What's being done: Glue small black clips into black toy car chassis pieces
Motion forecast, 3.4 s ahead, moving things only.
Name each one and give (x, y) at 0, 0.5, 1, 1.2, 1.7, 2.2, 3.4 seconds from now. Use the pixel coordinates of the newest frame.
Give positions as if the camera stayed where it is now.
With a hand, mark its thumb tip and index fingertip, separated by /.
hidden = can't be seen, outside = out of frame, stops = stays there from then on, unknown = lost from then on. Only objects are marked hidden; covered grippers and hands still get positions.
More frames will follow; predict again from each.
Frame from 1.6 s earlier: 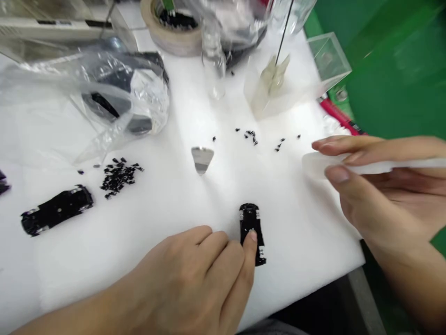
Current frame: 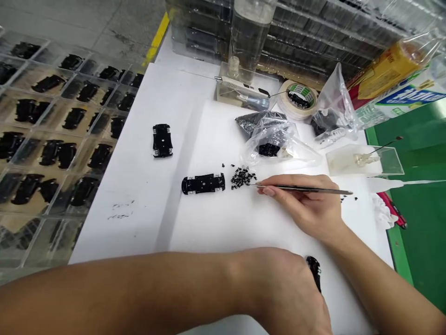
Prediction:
metal tweezers: (301, 189) (300, 191) (302, 193) (303, 194) (360, 207) (384, 297) (379, 284)
small black clip: hidden (247, 186) (247, 186) (247, 187) (277, 189) (318, 257) (317, 253)
left hand: (311, 326)/(293, 307) (318, 332)/(296, 314) outside/(297, 315) outside/(295, 314) (317, 320)/(293, 307) (312, 311)/(303, 320) (315, 300)/(305, 313)
right hand: (264, 190)/(260, 185) (264, 190)/(258, 186) (265, 192)/(260, 189) (264, 192)/(258, 189) (303, 199)/(297, 198) (336, 286)/(331, 266) (338, 279)/(336, 272)

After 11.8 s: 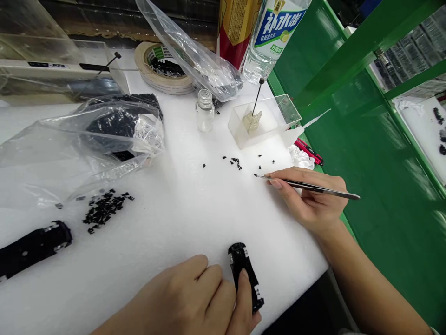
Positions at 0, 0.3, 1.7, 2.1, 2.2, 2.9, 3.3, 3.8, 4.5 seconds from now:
metal tweezers: (309, 187) (311, 187) hidden (296, 278) (298, 269) (295, 254) (296, 261) stops
small black clip: (256, 175) (256, 175) hidden (244, 249) hidden hidden hidden hidden hidden
left hand: (251, 304)/(251, 281) (251, 303)/(250, 280) (261, 334)/(250, 310) (245, 300)/(240, 305) (245, 303)/(249, 290) (254, 308)/(251, 284) (258, 307)/(255, 276) (256, 305)/(253, 279) (254, 306)/(253, 279)

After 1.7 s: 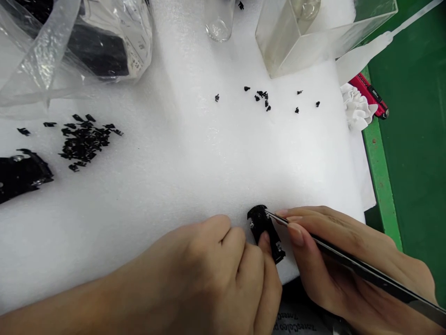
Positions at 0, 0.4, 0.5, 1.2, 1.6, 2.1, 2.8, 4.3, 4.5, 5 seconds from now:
metal tweezers: hidden (355, 260) (356, 246) (352, 227) (354, 236) (355, 239) (356, 239) (230, 118) (240, 114) (240, 114)
black toy car chassis: (266, 234) (265, 234) (265, 233) (272, 243) (272, 244) (272, 244) (272, 243) (261, 240) stops
left hand: (274, 295)/(263, 271) (258, 261)/(252, 264) (258, 264)/(263, 253) (270, 272)/(270, 249) (275, 272)/(276, 242) (273, 270)/(274, 245) (270, 271)/(273, 245) (265, 263)/(267, 244) (270, 264)/(264, 247) (272, 278)/(262, 245)

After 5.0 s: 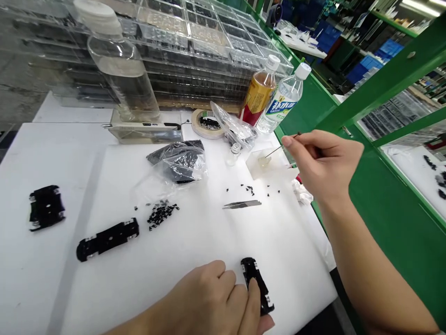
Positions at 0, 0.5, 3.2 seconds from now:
thin needle applicator with black end: (282, 146) hidden (293, 255)
left hand: (265, 317)/(256, 289) (266, 314)/(262, 289) (268, 323)/(263, 296)

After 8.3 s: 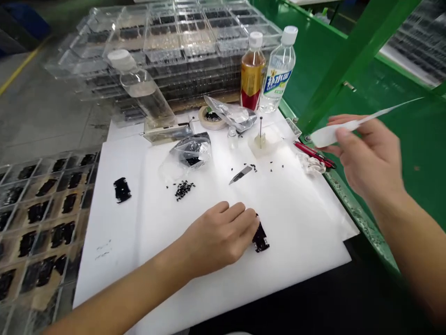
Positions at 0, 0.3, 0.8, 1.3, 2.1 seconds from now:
white glue bottle with thin nozzle: (333, 134) (301, 184) (295, 189) (290, 193) (286, 194)
black toy car chassis: (259, 234) (258, 232) (261, 231) (268, 245) (268, 248)
left hand: (247, 225)/(256, 224) (260, 248)/(261, 226) (261, 255)/(264, 234) (261, 269)/(269, 243) (255, 274)/(266, 253)
right hand: (326, 136)/(324, 136) (297, 188)/(287, 181) unknown

